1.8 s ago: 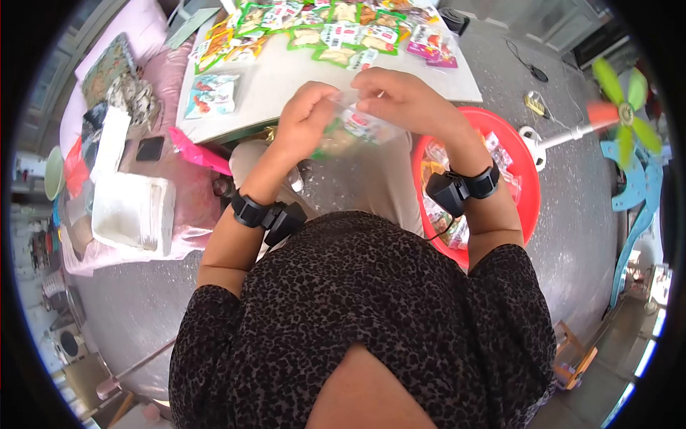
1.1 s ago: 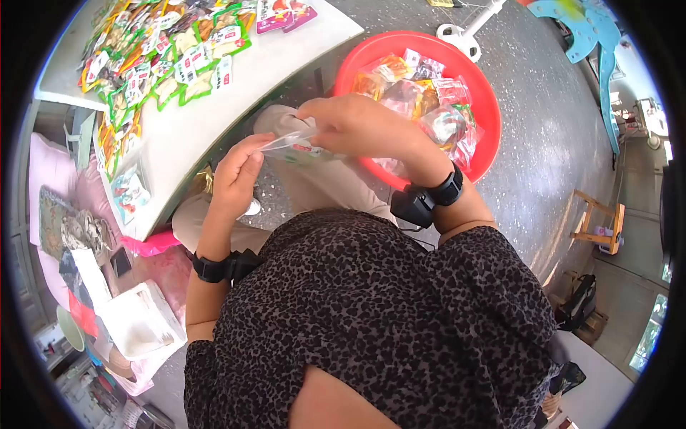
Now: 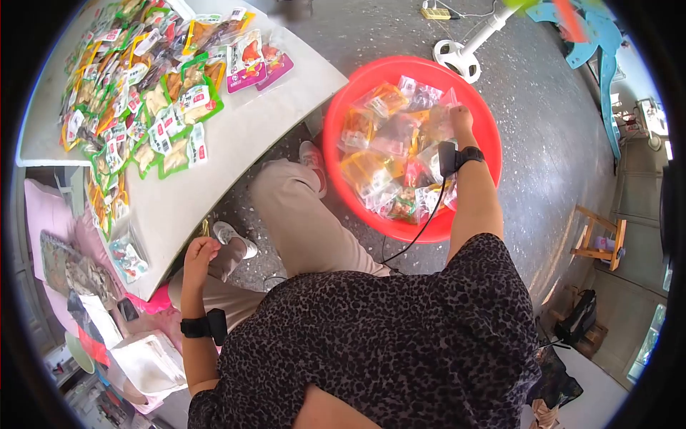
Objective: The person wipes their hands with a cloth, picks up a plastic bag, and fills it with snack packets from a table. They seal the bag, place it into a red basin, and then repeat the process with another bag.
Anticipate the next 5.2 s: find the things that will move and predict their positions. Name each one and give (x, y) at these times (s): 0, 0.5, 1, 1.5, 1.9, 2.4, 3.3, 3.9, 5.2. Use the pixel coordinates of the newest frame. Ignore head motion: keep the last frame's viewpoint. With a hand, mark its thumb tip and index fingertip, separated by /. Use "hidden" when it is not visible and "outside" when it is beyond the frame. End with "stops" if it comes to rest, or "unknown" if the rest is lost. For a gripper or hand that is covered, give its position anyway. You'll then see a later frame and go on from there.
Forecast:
clear zip bag of green snack packets: (431, 131) (405, 119) hidden hidden hidden hidden hidden hidden hidden
clear zip bag: hidden hidden hidden hidden (165, 360) (156, 374) (177, 288) (168, 274) (136, 256)
left hand: (208, 243)/(213, 242) (203, 247)/(208, 245) (171, 286)/(174, 281) (156, 332)/(154, 327) (155, 362)/(154, 363) (139, 368)/(143, 365) (156, 285)/(166, 273) (175, 287)/(160, 279) (143, 278)/(126, 266)
right hand: (452, 108)/(452, 112) (369, 113)/(368, 112) (250, 160)/(248, 151) (187, 218)/(181, 209) (189, 218)/(183, 210) (177, 239)/(173, 233) (163, 285)/(159, 278) (158, 275)/(161, 272) (139, 257)/(137, 256)

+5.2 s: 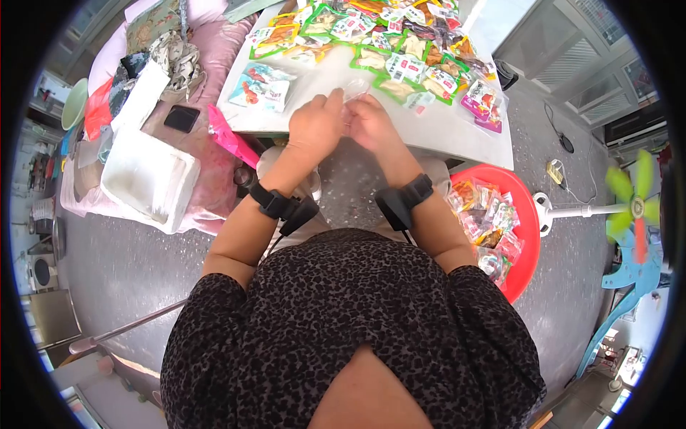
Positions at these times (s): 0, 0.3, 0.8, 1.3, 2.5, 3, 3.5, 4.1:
clear zip bag: (348, 99) (338, 88) (335, 103) (340, 98) (351, 105) (357, 114) (341, 103) (336, 91)
green snack packet with white label: (403, 92) (403, 92) (403, 92) (407, 93) (409, 123) (368, 115) (358, 106) (345, 94)
left hand: (334, 114)/(338, 91) (331, 111)/(344, 88) (355, 116)/(353, 118) (363, 112)/(358, 114) (376, 124)/(375, 121) (396, 140)/(393, 134) (380, 133)/(379, 127) (371, 122)/(369, 117)
right hand: (350, 102)/(349, 100) (353, 90)/(351, 86) (426, 97)/(439, 94) (427, 90)/(428, 89) (438, 121)/(429, 114) (405, 126)/(401, 122) (400, 115)/(398, 110) (370, 103)/(365, 95)

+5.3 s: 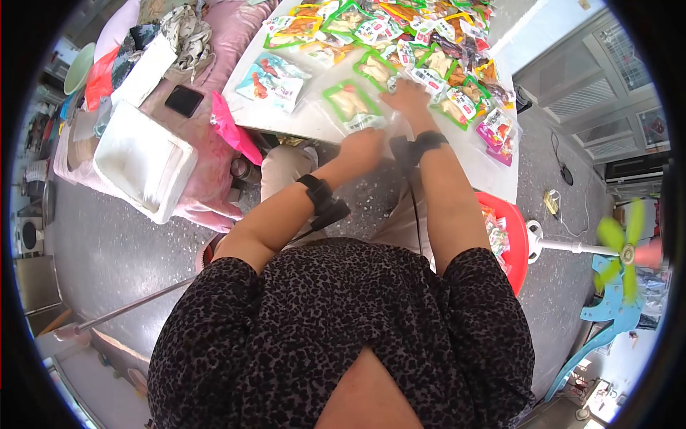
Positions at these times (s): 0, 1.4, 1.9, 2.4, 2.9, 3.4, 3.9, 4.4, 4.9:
clear zip bag: (349, 107) (361, 116) (365, 125) stops
green snack packet with white label: (353, 107) (359, 115) (362, 119) (364, 117) (364, 113) (363, 116) stops
green snack packet with white label: (385, 75) (424, 160) (380, 138) (371, 132) (363, 125) stops
green snack packet with white label: (452, 108) (452, 108) (452, 108) (452, 108) (463, 118) (437, 151) (440, 164) (438, 158) (452, 173)
left hand: (378, 143)/(376, 143) (394, 143)/(392, 140) (402, 153)/(398, 147) (399, 153)/(396, 148) (391, 148)/(387, 146) (387, 149)/(383, 149) (391, 146)/(387, 145) (398, 152)/(393, 151) (394, 148)/(389, 146)
right hand: (385, 95)/(400, 85) (445, 160)/(441, 154) (408, 145)/(401, 132) (403, 143)/(406, 134) (432, 119)/(445, 113) (441, 148)/(451, 144) (453, 177)/(474, 173) (447, 176)/(446, 174) (471, 184)/(470, 171)

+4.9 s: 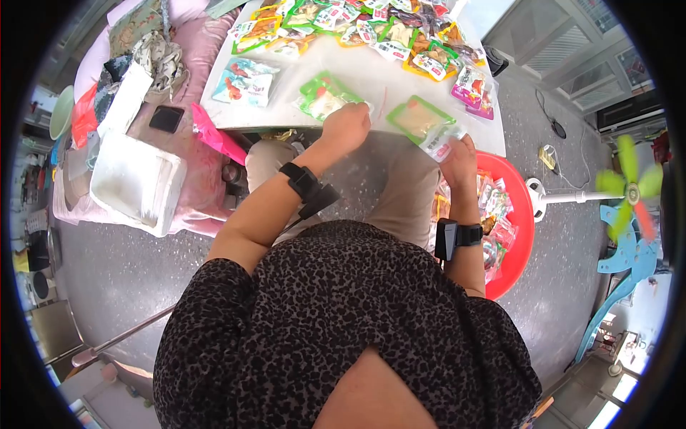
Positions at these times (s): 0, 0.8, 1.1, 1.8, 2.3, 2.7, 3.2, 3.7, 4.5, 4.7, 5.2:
clear zip bag: (337, 98) (335, 99) (332, 102) (342, 102) (344, 100) (356, 93) (380, 122) (437, 208) (488, 242) (480, 242) hidden
green snack packet with white label: (426, 127) (344, 103) (333, 103) (340, 99) (338, 96) (351, 104) (385, 142) (468, 236) (484, 245) hidden hidden
left hand: (366, 117)/(362, 117) (373, 124)/(370, 123) (370, 120)/(369, 118) (350, 141)/(360, 117) (364, 130)/(373, 118) (341, 64)/(352, 63) (364, 99)/(378, 96) (449, 178)/(455, 181) (351, 162)/(353, 160) (336, 160)/(338, 159) (306, 161)/(308, 158)
right hand: (450, 137)/(447, 125) (371, 120)/(364, 112) (367, 114)/(360, 111) (379, 112)/(374, 110) (409, 103)/(410, 98) (419, 86)/(426, 68) (436, 126)/(434, 118) (462, 209)/(463, 197) (499, 240)/(501, 242) (489, 242)/(491, 242) (449, 182)/(449, 180)

